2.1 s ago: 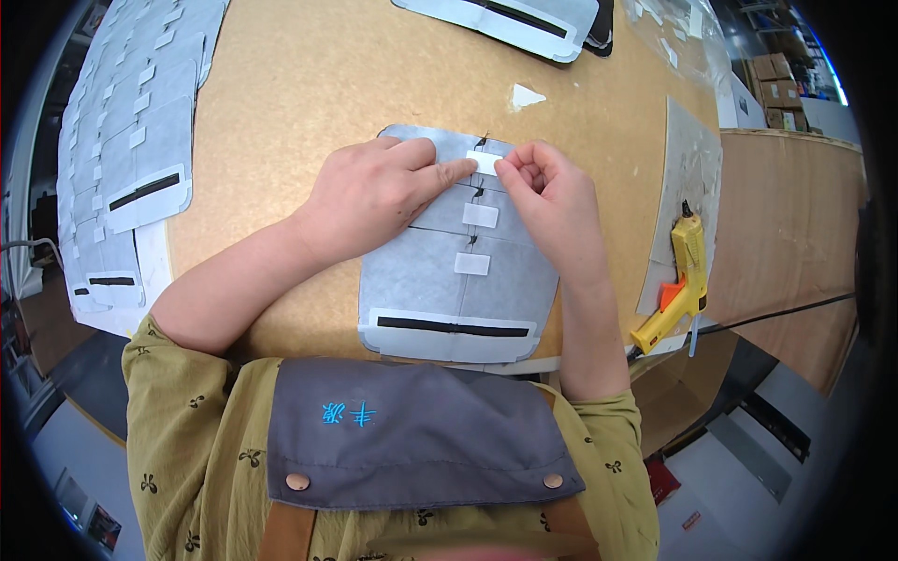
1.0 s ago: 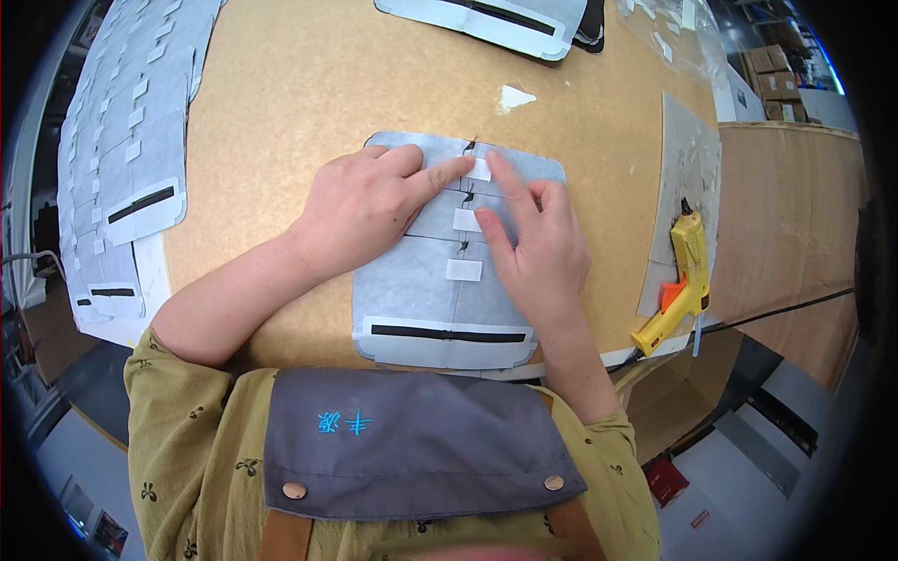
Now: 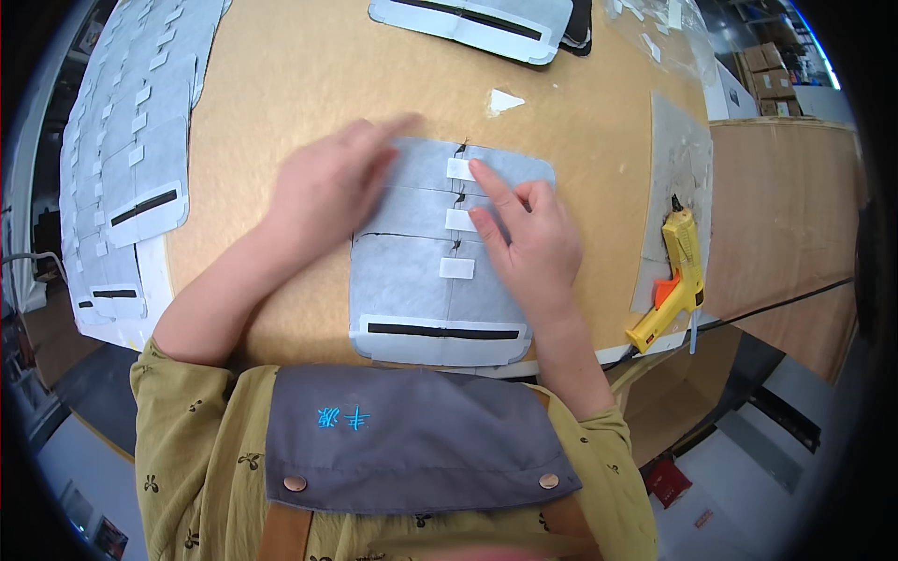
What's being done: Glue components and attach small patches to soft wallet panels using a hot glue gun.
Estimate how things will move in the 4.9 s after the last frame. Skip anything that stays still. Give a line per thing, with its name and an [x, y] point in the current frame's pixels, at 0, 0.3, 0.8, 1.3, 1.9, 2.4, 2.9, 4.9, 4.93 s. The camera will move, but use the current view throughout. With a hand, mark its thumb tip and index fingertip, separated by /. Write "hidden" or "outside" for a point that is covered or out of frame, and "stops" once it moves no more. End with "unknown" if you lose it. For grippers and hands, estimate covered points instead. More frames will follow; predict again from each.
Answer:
three overlapping grey panels with white patches: [443, 255] [443, 255] [433, 253] [309, 238] [158, 244] [139, 266] stops
grey wallet panel with slot: [474, 22] [474, 22] [474, 22] [474, 22] [474, 22] [474, 22] outside [427, 249] [425, 249]
small white rectangular patch: [462, 168] [462, 168] [462, 168] [303, 150] [143, 186] [125, 202] stops
bunch of small white patches: hidden hidden [327, 232] hidden hidden hidden [310, 209] hidden hidden
left hand: [384, 160]/[411, 128] [356, 158]/[352, 139] [369, 238]/[367, 237] [237, 223]/[233, 221] [113, 248]/[110, 254] [197, 207]/[224, 191] [349, 196]/[353, 221] [366, 201]/[356, 153] [361, 200]/[351, 157]
right hand: [473, 214]/[475, 173] [463, 216]/[466, 172] [466, 214]/[467, 171] [531, 191]/[544, 152] [527, 190]/[528, 167] [488, 198]/[495, 169] [528, 52]/[517, 28] outside outside

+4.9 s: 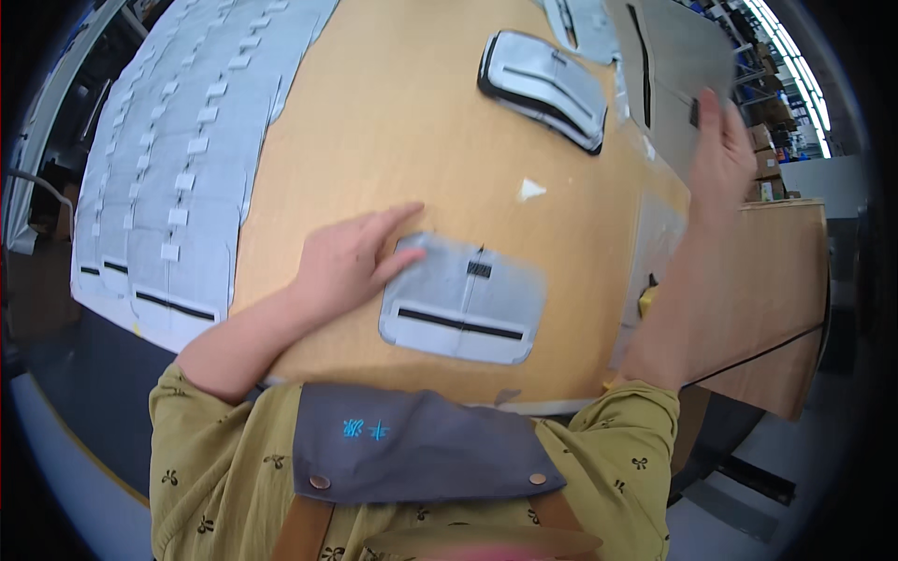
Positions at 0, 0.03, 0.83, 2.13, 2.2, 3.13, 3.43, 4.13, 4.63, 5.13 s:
grey wallet panel with slot: [463, 299] [462, 299] [483, 243] stops
grey wallet panel with slot: [673, 87] [670, 98] [461, 340] [490, 307] stops
grey wallet panel with slot: [546, 80] [546, 80] [546, 80] [538, 68] [536, 67] [451, 363] [451, 369] [456, 338] stops
yellow hot glue gun: [647, 300] [647, 300] [647, 300] [647, 300] [647, 300] [647, 300] [647, 300] [647, 300] [663, 350] [662, 339]
left hand: [417, 251]/[417, 210] [414, 250]/[412, 212] [400, 283]/[377, 279] [394, 254]/[389, 232] [396, 255]/[392, 233] [410, 296]/[408, 328] [415, 347]/[407, 334] [409, 298]/[386, 294] [386, 287]/[376, 270] [396, 292]/[392, 286]
right hand: [696, 87]/[695, 83] [709, 107]/[701, 100] [508, 296]/[519, 298] [548, 97]/[571, 73] [538, 91]/[559, 65] [475, 405]/[479, 374] [494, 363]/[510, 325] [518, 307]/[531, 308] [632, 341]/[650, 348] [641, 345]/[642, 344]

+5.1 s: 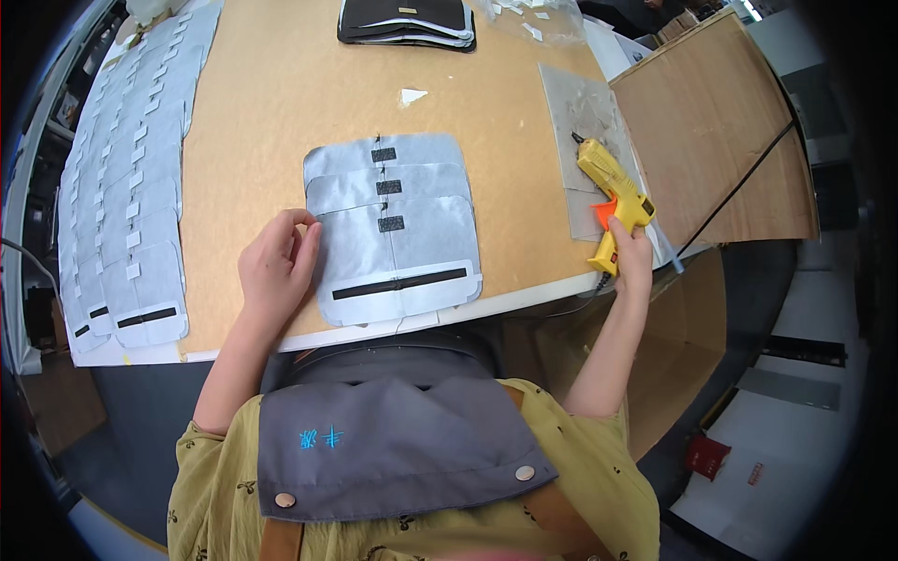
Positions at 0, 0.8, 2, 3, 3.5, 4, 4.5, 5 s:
yellow hot glue gun: [619, 192] [672, 236] [505, 256] [499, 252] [514, 252] [513, 261] [500, 252] [512, 261]
left hand: [315, 230]/[309, 225] [319, 231]/[312, 228] [343, 307]/[332, 272] stops
right hand: [608, 216]/[612, 218] [661, 290]/[641, 226] [506, 315]/[493, 276] [503, 305]/[488, 278] [517, 302]/[503, 278] [517, 303]/[504, 289] [503, 307]/[490, 272] [514, 308]/[504, 282]

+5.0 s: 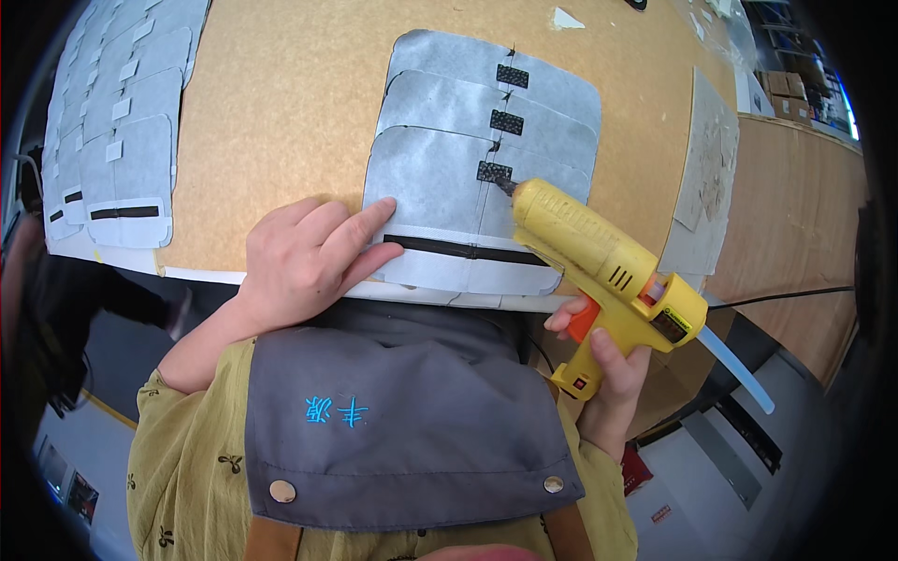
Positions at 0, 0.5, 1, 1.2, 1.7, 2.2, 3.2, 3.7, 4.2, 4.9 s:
right hand: [593, 331]/[585, 287] [583, 327]/[583, 274] [596, 325]/[596, 277] [596, 329]/[596, 280] [584, 324]/[587, 267] [587, 319]/[586, 271] [595, 324]/[595, 277] [594, 329]/[596, 274] [585, 329]/[587, 271] [605, 315]/[590, 270]

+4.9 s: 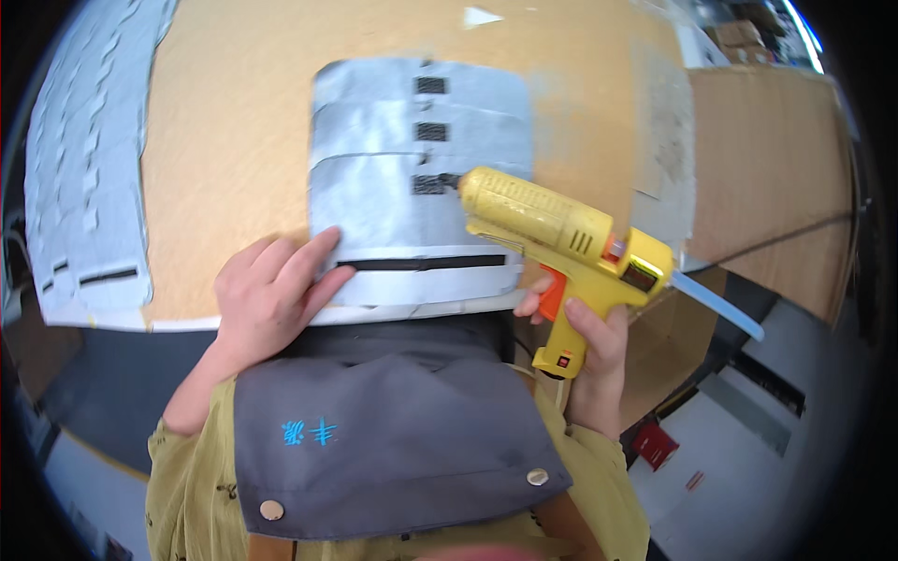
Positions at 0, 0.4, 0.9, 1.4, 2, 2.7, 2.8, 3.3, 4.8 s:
yellow hot glue gun: [572, 252] [687, 219] [682, 180] [682, 193] stops
small white rectangular patch: hidden hidden hidden [345, 348] [374, 353] [417, 288] [415, 282] [416, 307] [440, 250]
bunch of small white patches: hidden [216, 268] [288, 285] [337, 339] [359, 345] [403, 305] [400, 296] [378, 268] [376, 267]
left hand: [342, 271]/[335, 235] [249, 239]/[257, 200] [277, 209]/[346, 265] [361, 294]/[360, 323] [372, 293]/[403, 328] [411, 250]/[442, 230] [398, 232]/[442, 227] [429, 242]/[449, 258] [408, 261]/[402, 268]
right hand: [570, 300]/[551, 258] [697, 235]/[679, 207] [699, 205]/[678, 183] [618, 523]/[583, 495] [403, 354]/[435, 324] [411, 285]/[430, 262] [416, 279]/[430, 257] [442, 285]/[456, 278] [449, 263]/[457, 254]

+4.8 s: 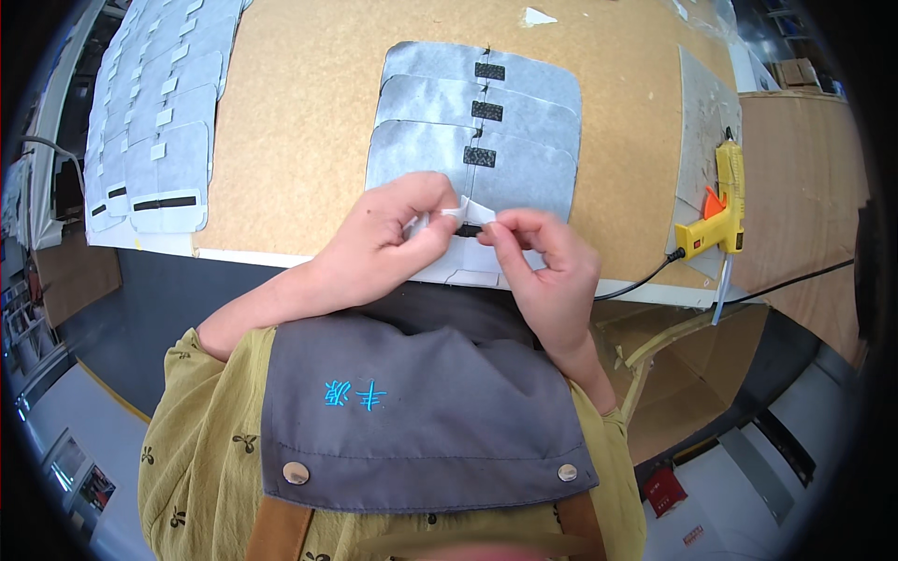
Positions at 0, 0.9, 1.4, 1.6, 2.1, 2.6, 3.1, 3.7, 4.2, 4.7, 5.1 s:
small white rectangular patch: [477, 212] [483, 158] stops
left hand: [447, 223]/[441, 229] [430, 196]/[464, 165] [415, 200]/[469, 166] [419, 200]/[473, 167] [426, 190]/[474, 157] [422, 194]/[472, 162] [435, 165]/[470, 139] [443, 156]/[457, 142] [444, 156]/[453, 144] [428, 165]/[446, 147] [431, 168]/[450, 151]
right hand: [487, 234]/[495, 225] [499, 179]/[510, 187] [506, 195]/[516, 173] [495, 211]/[494, 167] [493, 206]/[496, 162] [495, 209]/[494, 169] [468, 342]/[442, 296] [432, 377]/[401, 352] [444, 335]/[419, 299] [681, 266]/[672, 274] [695, 210]/[701, 237]

